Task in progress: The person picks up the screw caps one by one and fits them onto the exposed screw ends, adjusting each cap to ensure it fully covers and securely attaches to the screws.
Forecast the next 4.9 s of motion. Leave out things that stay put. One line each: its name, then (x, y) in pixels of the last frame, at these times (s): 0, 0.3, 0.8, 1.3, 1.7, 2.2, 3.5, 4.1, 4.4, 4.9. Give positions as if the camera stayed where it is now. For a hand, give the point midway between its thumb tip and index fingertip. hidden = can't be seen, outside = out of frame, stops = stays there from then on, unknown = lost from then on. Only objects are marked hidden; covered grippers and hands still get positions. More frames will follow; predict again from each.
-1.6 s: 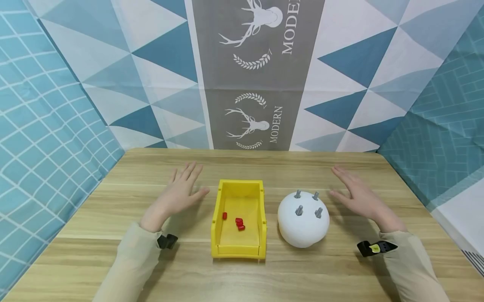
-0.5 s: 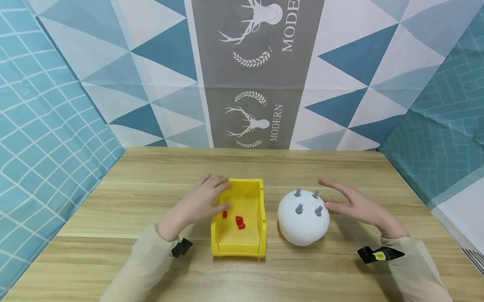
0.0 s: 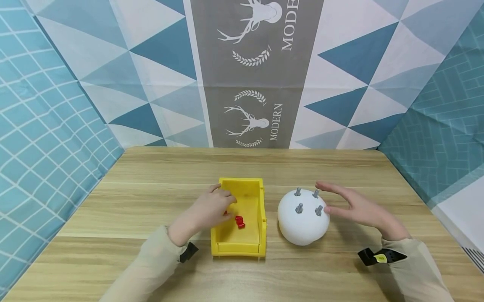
small red screw cap: (225, 212) hidden hidden hidden hidden hidden (250, 185) (263, 184) (268, 184) (278, 186)
left hand: (229, 211) (226, 213) (223, 214) (225, 216) (226, 216) (229, 214) (245, 187) (258, 186) (265, 187) (276, 188)
right hand: (318, 198) (316, 200) (314, 206) stops

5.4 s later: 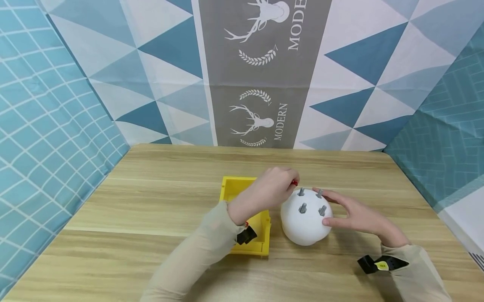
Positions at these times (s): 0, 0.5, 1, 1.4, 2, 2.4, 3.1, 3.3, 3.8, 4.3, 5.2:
small red screw cap: (294, 183) (300, 184) (304, 183) (308, 184) (314, 185) (317, 185) (319, 185) (320, 185) stops
left hand: (293, 185) (299, 186) (302, 186) (307, 187) (316, 189) (319, 188) (321, 188) stops

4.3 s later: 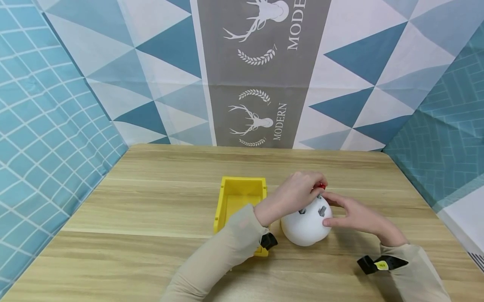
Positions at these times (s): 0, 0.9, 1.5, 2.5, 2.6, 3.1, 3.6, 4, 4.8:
left hand: (323, 189) (323, 191) (322, 193) (322, 194) (321, 194) (320, 189) (304, 186) (276, 190) (254, 201)

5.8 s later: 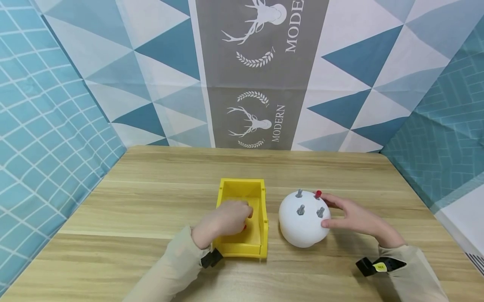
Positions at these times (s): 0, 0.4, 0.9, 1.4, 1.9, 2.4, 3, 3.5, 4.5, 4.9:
left hand: (243, 222) (240, 227) (240, 226) (241, 224) (241, 224) (241, 222) (243, 213) (252, 202) (276, 194) (279, 192)

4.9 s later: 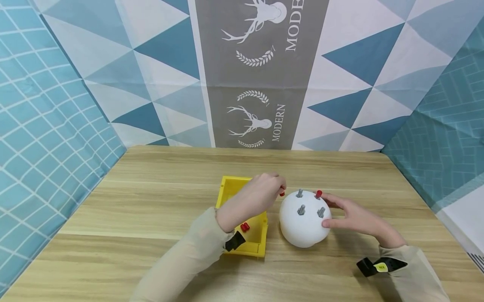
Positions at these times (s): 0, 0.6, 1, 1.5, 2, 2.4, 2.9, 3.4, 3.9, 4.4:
small red screw cap: (282, 193) (293, 187) (297, 186) (299, 188) (301, 189) (302, 190) hidden hidden hidden (301, 189)
left hand: (279, 191) (291, 187) (294, 186) (296, 187) (299, 188) (300, 188) (302, 189) stops

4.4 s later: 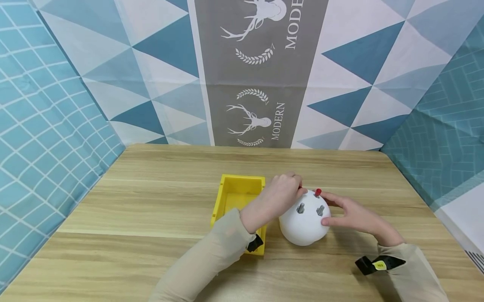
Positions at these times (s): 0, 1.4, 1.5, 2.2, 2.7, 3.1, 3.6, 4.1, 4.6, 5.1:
left hand: (300, 191) (285, 192) (280, 192) (258, 200) (254, 202) (252, 208) (242, 217) stops

